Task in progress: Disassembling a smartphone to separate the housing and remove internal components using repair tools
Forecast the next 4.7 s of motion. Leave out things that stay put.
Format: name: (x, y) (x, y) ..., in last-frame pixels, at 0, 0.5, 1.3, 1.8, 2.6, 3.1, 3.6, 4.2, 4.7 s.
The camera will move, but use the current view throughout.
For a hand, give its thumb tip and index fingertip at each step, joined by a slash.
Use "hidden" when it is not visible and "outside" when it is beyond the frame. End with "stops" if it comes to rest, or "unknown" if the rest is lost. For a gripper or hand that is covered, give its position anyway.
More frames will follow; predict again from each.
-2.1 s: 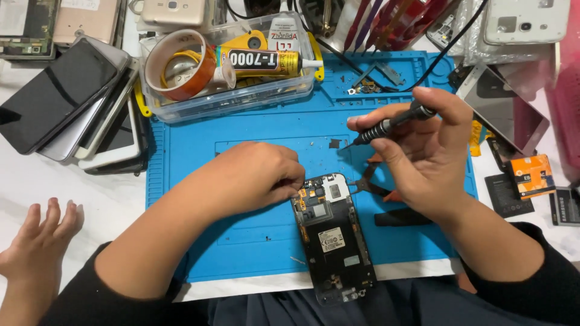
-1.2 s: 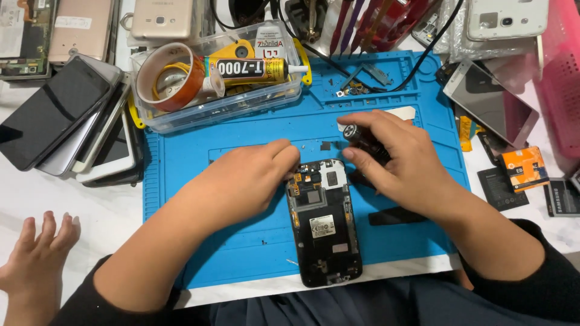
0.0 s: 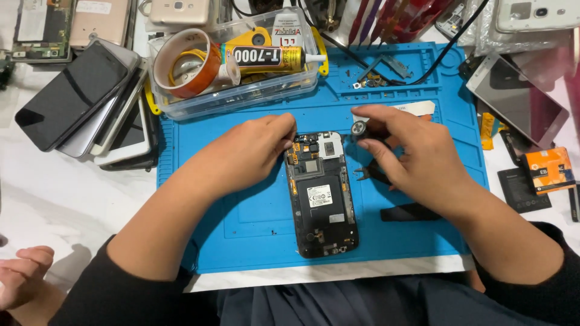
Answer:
opened smartphone with exposed black frame: (321, 194) (325, 192) (333, 193) (335, 194) (323, 187) (307, 167) (326, 173) (344, 186) (349, 189)
black precision screwdriver: (367, 129) (393, 115) (399, 118) (396, 116) (374, 115) hidden hidden (442, 135) (442, 135)
flat metal opening tool with red label: (404, 110) (404, 110) (404, 110) (404, 110) (404, 110) (404, 110) (387, 118) outside hidden
left hand: (286, 141)/(282, 145) (304, 152)/(302, 127) (311, 143)/(325, 130) (311, 143)/(325, 131) (298, 131)/(311, 125) (283, 103)/(294, 117) (338, 173)/(321, 146) (353, 202)/(346, 179) (354, 202)/(354, 179)
right hand: (362, 144)/(356, 113) (384, 126)/(395, 100) (387, 122)/(403, 107) (385, 122)/(399, 104) (407, 120)/(376, 103) (398, 125)/(406, 117) (398, 112)/(400, 109) (486, 156)/(544, 144) (475, 194)/(492, 169)

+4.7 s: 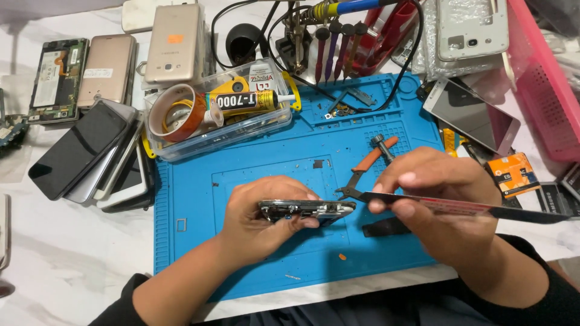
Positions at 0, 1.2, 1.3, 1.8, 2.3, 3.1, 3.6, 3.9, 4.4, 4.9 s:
flat metal opening tool with red label: (462, 208) (363, 213) (450, 269) (476, 234) (472, 224) (455, 214) (457, 227) (457, 220) (497, 222) (466, 232)
left hand: (311, 220)/(309, 201) (308, 220)/(316, 216) (309, 217)/(314, 210) (312, 221)/(320, 217) (308, 218)/(316, 214) (306, 214)/(308, 218) (306, 216)/(312, 211) (313, 214)/(310, 207) (319, 218)/(321, 210) (306, 220)/(309, 212)
right hand: (401, 204)/(406, 182) (378, 223)/(379, 219) (375, 236)/(368, 219) (373, 214)/(378, 214) (372, 212)/(376, 213) (373, 213)/(374, 201) (366, 211)/(377, 205) (372, 206)/(376, 200) (382, 216)/(381, 213) (350, 201)/(369, 207)

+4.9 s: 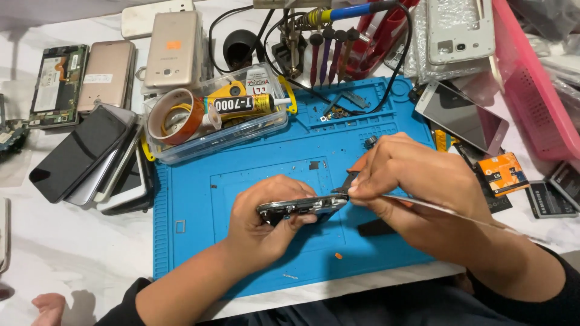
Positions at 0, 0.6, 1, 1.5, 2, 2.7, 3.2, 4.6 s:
flat metal opening tool with red label: (444, 212) (431, 181) (423, 181) (427, 213) (431, 247) (438, 209) (446, 238) (427, 253)
left hand: (304, 215)/(307, 208) (307, 207)/(301, 204) (303, 200)/(294, 189) (304, 205)/(300, 191) (309, 210)/(299, 203) (308, 205)/(300, 200) (290, 214)/(289, 199) (283, 211)/(282, 203)
right hand: (346, 196)/(363, 201) (355, 191)/(358, 188) (362, 186)/(370, 178) (355, 203)/(362, 198) (354, 209)/(365, 209) (360, 189)/(368, 188) (358, 225)/(358, 224) (350, 225)/(351, 228)

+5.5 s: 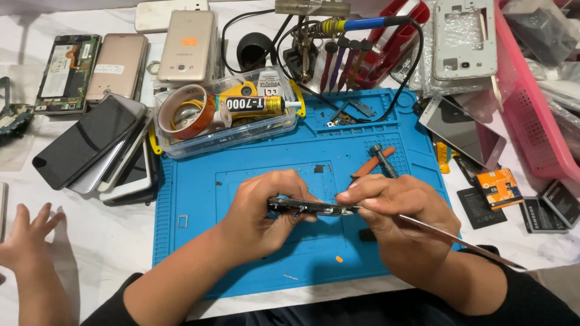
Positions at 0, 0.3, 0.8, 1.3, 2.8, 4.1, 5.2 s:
opened smartphone with exposed black frame: (311, 208) (306, 194) (305, 193) (303, 195) (317, 214) (308, 205) (296, 207)
flat metal opening tool with red label: (440, 235) (411, 216) (422, 204) (421, 206) (454, 250) (426, 189) (414, 228)
left hand: (307, 206)/(305, 202) (311, 201)/(293, 187) (307, 197)/(288, 188) (301, 196)/(287, 190) (315, 211)/(305, 210) (327, 221)/(316, 211) (329, 203)/(324, 202)
right hand: (361, 208)/(370, 210) (374, 219)/(361, 202) (368, 202)/(377, 199) (365, 201)/(374, 198) (380, 230)/(397, 230) (373, 190)/(374, 187) (375, 222)/(377, 214)

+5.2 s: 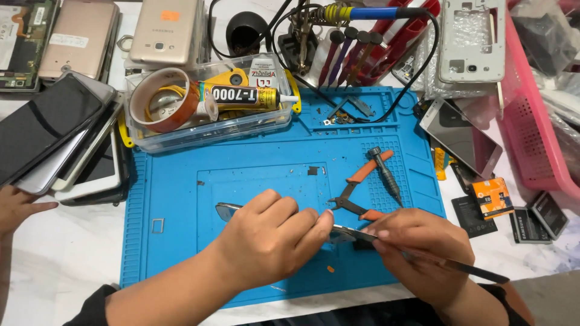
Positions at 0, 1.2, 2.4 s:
opened smartphone with exposed black frame: (290, 224) (282, 225) (263, 240)
flat metal opening tool with red label: (424, 255) (405, 244) (419, 256)
left hand: (328, 220)/(323, 220) (323, 218)/(321, 217) (302, 206)/(317, 222)
right hand: (379, 244)/(383, 237) (365, 236)/(369, 238) (367, 242)/(373, 237)

